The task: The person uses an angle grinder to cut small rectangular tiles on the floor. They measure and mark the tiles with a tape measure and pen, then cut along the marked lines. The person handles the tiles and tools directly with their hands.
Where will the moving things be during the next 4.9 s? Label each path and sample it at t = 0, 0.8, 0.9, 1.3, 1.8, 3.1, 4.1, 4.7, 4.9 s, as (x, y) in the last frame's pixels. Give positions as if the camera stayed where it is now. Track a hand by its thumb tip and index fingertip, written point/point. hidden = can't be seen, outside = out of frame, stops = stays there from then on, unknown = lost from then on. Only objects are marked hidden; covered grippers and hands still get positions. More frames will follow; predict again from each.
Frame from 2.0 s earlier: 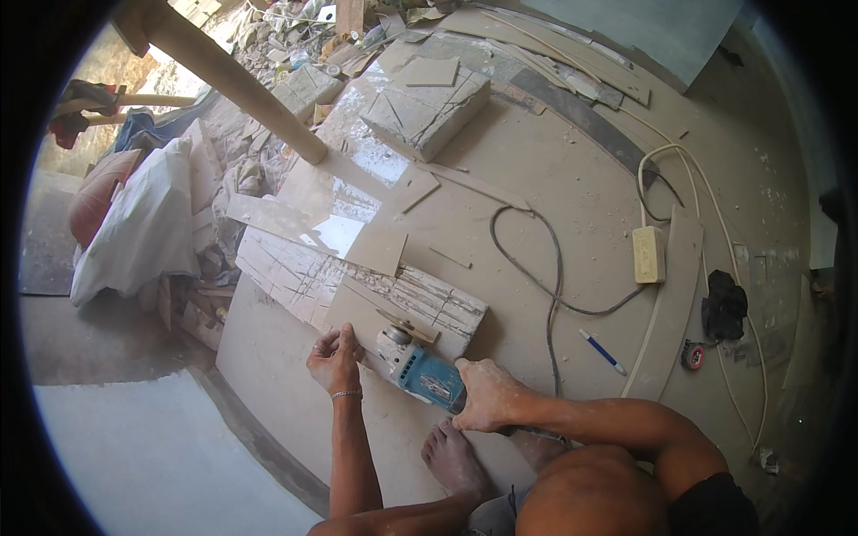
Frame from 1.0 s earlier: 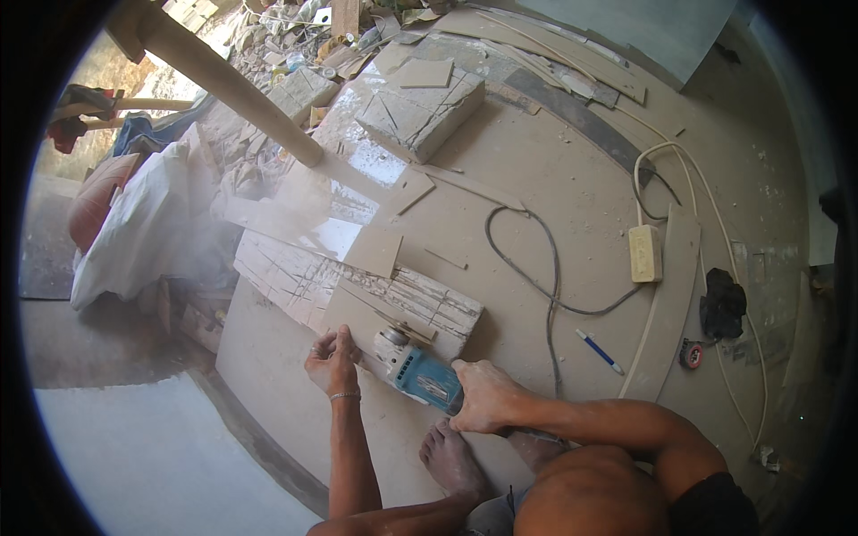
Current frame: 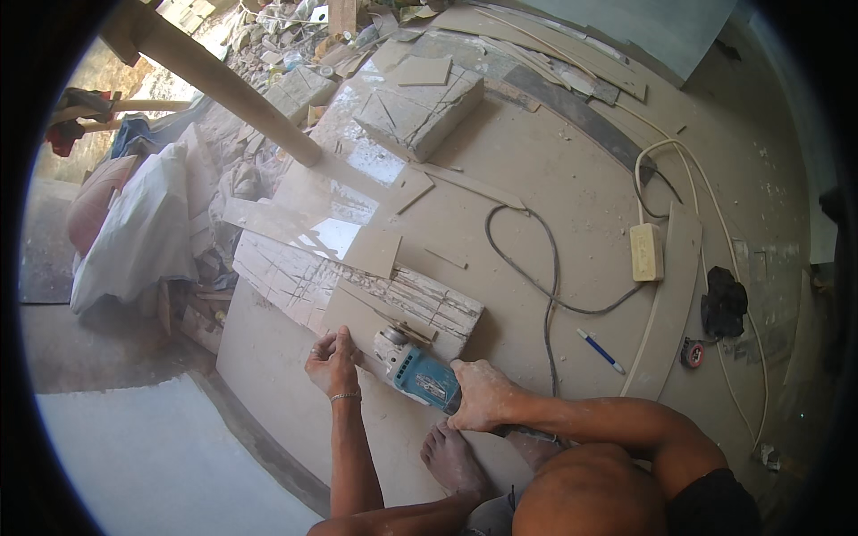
teal angle grinder: (421, 374) (424, 376) (424, 376) (425, 377) (428, 377) (496, 279) (486, 288) (489, 293) (484, 295)
small rectangular beige tile: (365, 324) (366, 325) (367, 325) (366, 324) (367, 324) (376, 324) (333, 340) (329, 332) (346, 337)
left hand: (341, 327)/(337, 335) (342, 326)/(338, 335) (342, 327)/(338, 334) (341, 327)/(337, 335) (341, 327)/(337, 335) (435, 334)/(369, 351) (328, 355)/(341, 354) (321, 344)/(332, 342) (340, 344)/(350, 342)
right hand: (454, 418)/(465, 384) (457, 419)/(467, 386) (457, 420)/(467, 386) (459, 420)/(468, 386) (461, 421)/(469, 388) (504, 345)/(514, 315) (498, 350)/(507, 330) (499, 357)/(508, 328) (496, 359)/(505, 328)

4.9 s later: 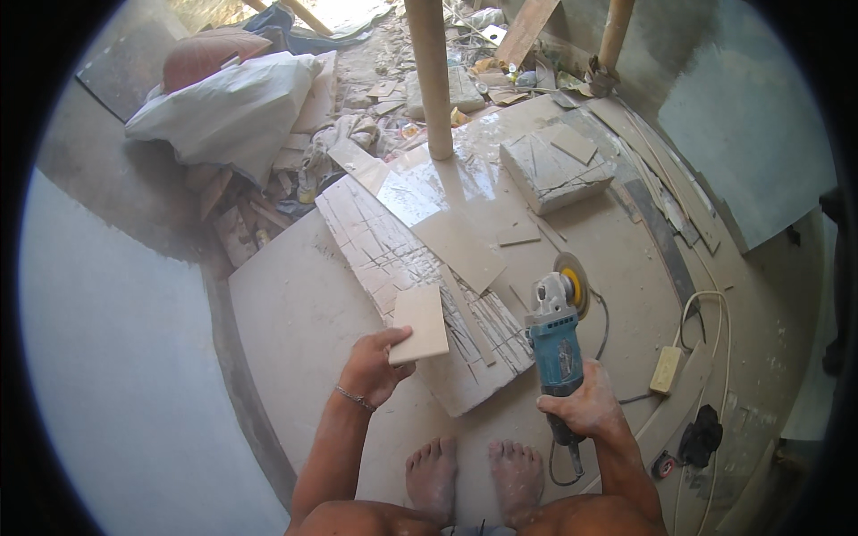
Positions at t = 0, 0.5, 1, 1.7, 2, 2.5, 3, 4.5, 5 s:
teal angle grinder: (555, 346) (598, 352) (626, 352) (626, 358) (624, 357) (623, 360) (616, 360) (480, 305) (469, 311)
small rectangular beige tile: (420, 324) (505, 336) (502, 349) (504, 350) (504, 350) (502, 349) (490, 308) (442, 266) (444, 264)
long glossy tile strip: (412, 208) (412, 208) (412, 208) (401, 213) (390, 210) stops
left hand: (404, 327)/(410, 330) (502, 363)/(492, 352) (497, 371)/(483, 382) (459, 278)/(456, 257) (437, 295)/(434, 269) (512, 385)/(490, 398) (472, 320)/(472, 329) (442, 303)/(420, 293) (437, 328)/(421, 275)
right hand: (542, 400)/(556, 379) (574, 403)/(588, 385) (603, 403)/(616, 384) (605, 408)/(617, 388) (604, 406)/(614, 388) (600, 409)/(612, 393) (595, 411)/(608, 389) (486, 353)/(502, 331) (477, 360)/(492, 335)

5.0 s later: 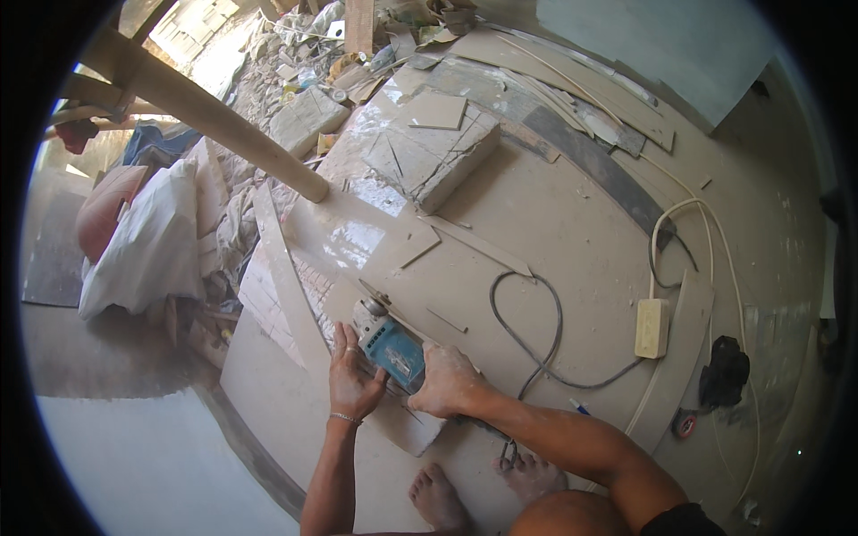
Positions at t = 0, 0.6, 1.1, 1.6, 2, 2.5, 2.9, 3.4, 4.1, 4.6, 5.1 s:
teal angle grinder: (394, 351) (396, 356) (395, 358) (396, 358) (399, 361) (403, 364) (404, 365) (399, 361) (405, 365) stops
right hand: (417, 398)/(431, 361) (419, 406)/(434, 369) (427, 403)/(437, 368) (429, 406)/(440, 370) (430, 410)/(443, 370) (433, 412)/(444, 373) (432, 414)/(445, 377) (429, 410)/(441, 375) (433, 415)/(446, 376) stops

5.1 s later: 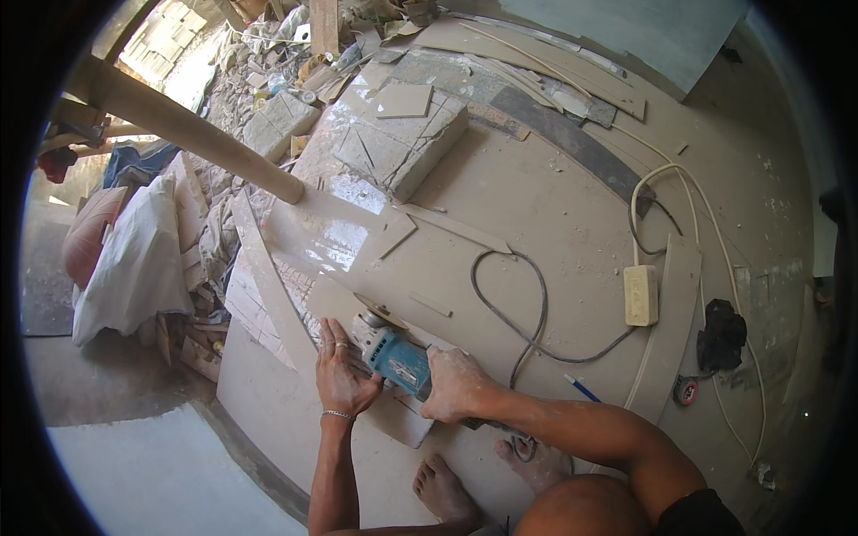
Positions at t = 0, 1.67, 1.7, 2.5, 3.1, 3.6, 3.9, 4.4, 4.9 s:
teal angle grinder: (397, 359) (393, 361) (395, 360) (522, 313) (512, 326) (514, 326) (514, 326) (513, 329) (474, 323)
small rectangular beige tile: (345, 315) (344, 318) (344, 319) (365, 326) (303, 317) (309, 311) (306, 312) (306, 310) (351, 316)
left hand: (373, 371)/(329, 319) (378, 373)/(329, 324) (378, 371)/(329, 323) (398, 362)/(341, 285) (302, 345)/(293, 339) (314, 338)/(308, 329) (311, 336)/(305, 325) (307, 335)/(302, 322) (384, 356)/(379, 348)
right hand: (432, 405)/(441, 369) (426, 403)/(436, 368) (428, 405)/(438, 370) (528, 376)/(543, 344) (518, 383)/(533, 354) (519, 389)/(531, 358) (521, 390)/(533, 358) (521, 390)/(533, 360) (488, 380)/(499, 344)

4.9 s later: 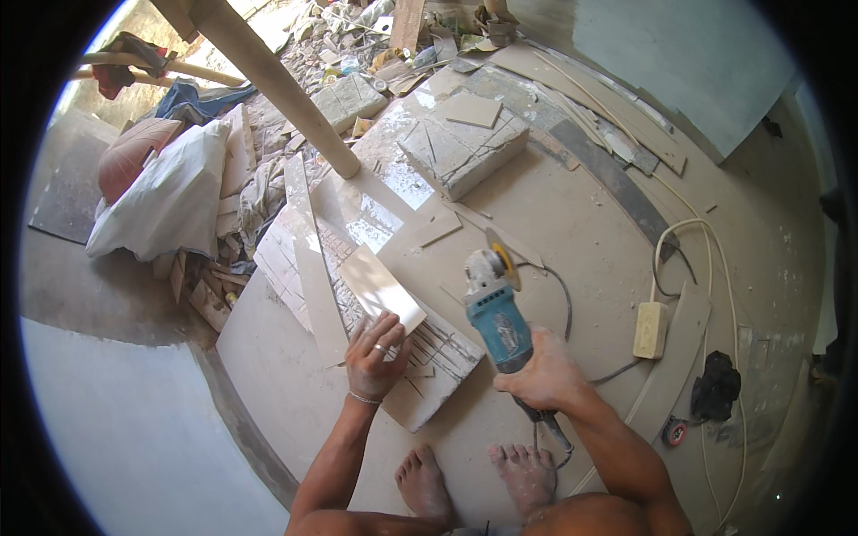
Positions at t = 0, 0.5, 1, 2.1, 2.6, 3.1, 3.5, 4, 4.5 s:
teal angle grinder: (499, 322) (410, 327) hidden (406, 329) (410, 334) (415, 339) (417, 342) (407, 333) (398, 323)
small rectangular beige tile: (382, 292) (374, 292) (370, 291) (368, 291) (371, 293) (372, 292) (373, 294) (368, 292) (364, 291)
left hand: (403, 339)/(401, 328) (396, 351)/(378, 314) (395, 352)/(380, 316) (397, 351)/(383, 316) (394, 353)/(377, 311) (393, 352)/(375, 310) (392, 355)/(377, 309) (396, 354)/(381, 313) (396, 353)/(381, 317)
right hand: (501, 377)/(517, 347) (429, 379)/(446, 351) unknown

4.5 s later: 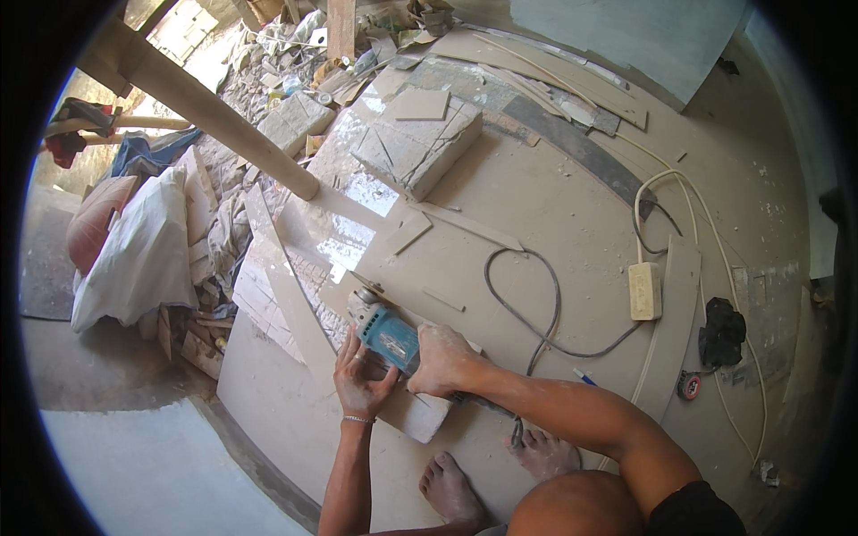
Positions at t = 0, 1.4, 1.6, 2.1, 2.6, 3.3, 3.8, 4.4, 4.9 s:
teal angle grinder: (387, 336) (516, 315) (515, 321) (505, 329) (505, 333) (499, 333) (444, 312) (375, 303) (354, 308)
small rectangular beige tile: (347, 311) (359, 305) (333, 297) (326, 295) (324, 297) (346, 310) (390, 330) (370, 323) (365, 328)
left hand: (393, 366)/(370, 333) (387, 349)/(366, 308) (340, 329)/(340, 316) (321, 327)/(323, 314) (325, 324)/(327, 311) (366, 352)/(366, 346) (442, 378)/(429, 358) (432, 371)/(368, 322) (427, 378)/(374, 336)
right hand: (418, 384)/(430, 347) (525, 373)/(539, 342) (526, 375)/(539, 345) (518, 385)/(529, 355) (517, 387)/(527, 357) (513, 391)/(522, 357) (464, 369)/(475, 332) (399, 346)/(413, 316) (384, 350)/(396, 322)

